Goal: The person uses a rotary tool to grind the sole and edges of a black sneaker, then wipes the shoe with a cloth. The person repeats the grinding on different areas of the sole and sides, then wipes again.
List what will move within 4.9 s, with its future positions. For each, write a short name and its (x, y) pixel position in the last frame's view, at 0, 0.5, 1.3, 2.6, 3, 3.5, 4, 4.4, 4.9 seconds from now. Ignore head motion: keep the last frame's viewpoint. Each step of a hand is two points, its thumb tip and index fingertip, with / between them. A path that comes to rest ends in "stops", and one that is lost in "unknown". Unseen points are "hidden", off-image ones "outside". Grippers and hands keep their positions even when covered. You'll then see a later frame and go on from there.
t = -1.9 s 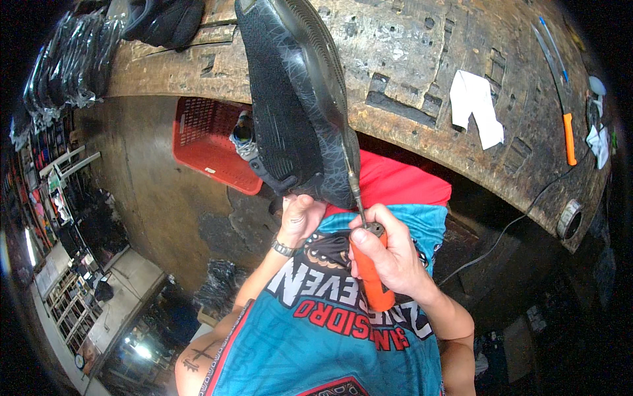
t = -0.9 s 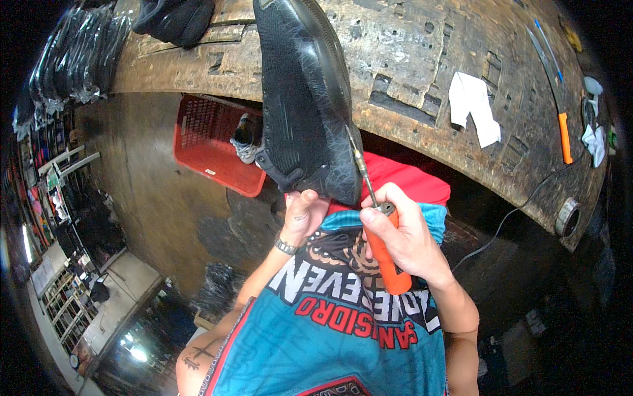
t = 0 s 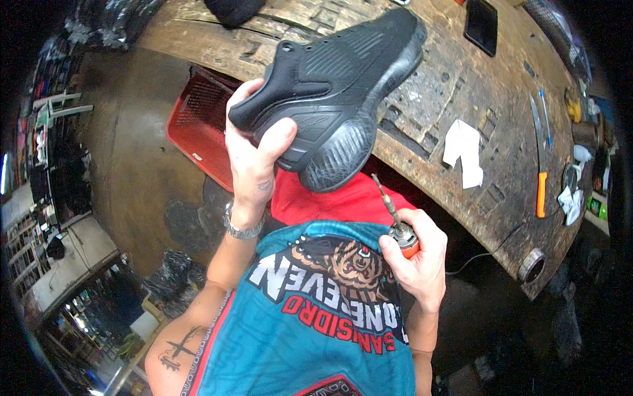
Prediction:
black sneaker: (334, 94) (331, 84) (342, 79) (363, 112) (360, 127) (362, 130) (359, 129) (360, 128) (351, 128)
orange rotary tool: (403, 238) (388, 228) (409, 201) (404, 214) (403, 219) (406, 222) (404, 221) stops
left hand: (290, 125)/(259, 80) (299, 94)/(266, 66) (314, 99)/(274, 65) (338, 185)/(309, 142) (334, 201)/(328, 168) (347, 199)/(335, 156) (338, 195)/(337, 165) (335, 192)/(334, 159) (333, 189)/(334, 162)
right hand: (381, 240)/(396, 219) (368, 228)/(380, 208) (380, 198)/(393, 180) (374, 213)/(399, 186) (378, 218)/(398, 195) (379, 223)/(400, 198) (378, 222)/(399, 198) (377, 221)/(399, 196) (372, 223)/(393, 197)

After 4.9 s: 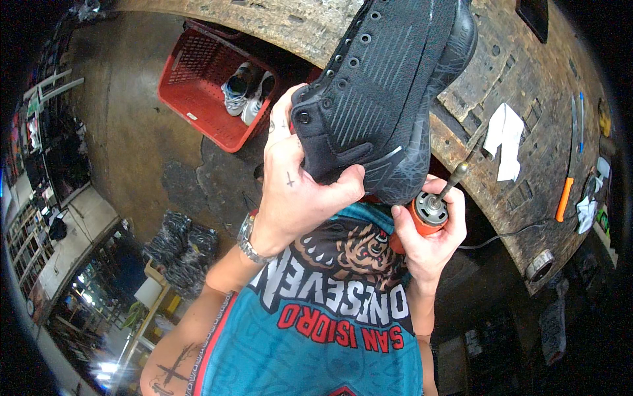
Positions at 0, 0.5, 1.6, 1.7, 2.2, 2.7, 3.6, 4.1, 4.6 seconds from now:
black sneaker: (384, 94) (385, 92) (407, 108) (407, 108) (414, 111) (418, 116) (413, 118) stops
orange rotary tool: (427, 214) hidden (437, 212) (437, 212) (439, 212) (439, 211) (404, 242) stops
left hand: (354, 172)/(357, 137) (341, 167)/(346, 115) (378, 185)/(381, 144) (378, 184)/(381, 144) (385, 182)/(385, 140) (400, 167)/(390, 136) (382, 148)/(380, 126) stops

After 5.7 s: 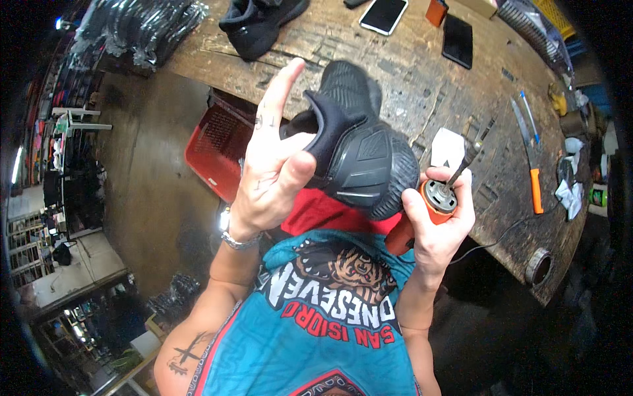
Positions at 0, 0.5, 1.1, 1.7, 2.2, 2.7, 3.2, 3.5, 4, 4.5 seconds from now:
black sneaker: (354, 144) (356, 190) (322, 196) (331, 195) stops
orange rotary tool: (433, 203) (439, 200) (415, 203) (396, 231) (378, 246) (377, 245) (378, 246) (373, 249) (387, 241) (374, 262)
left hand: (314, 158)/(330, 141) (305, 227)/(322, 159) (314, 136)/(323, 111) (330, 127)/(336, 113) (332, 116)/(333, 119) (340, 111)/(309, 135) (330, 125)/(334, 116) (334, 124)/(331, 119) (344, 118)/(330, 119) (340, 111)/(318, 139)
right hand: (404, 191)/(430, 173) (430, 198)/(431, 169) (393, 193)/(405, 175) (369, 233)/(384, 222) (355, 246)/(375, 238) (352, 245)/(376, 239) (353, 247)/(379, 241) (349, 251)/(375, 243) (359, 242)/(387, 234) (354, 273)/(375, 251)

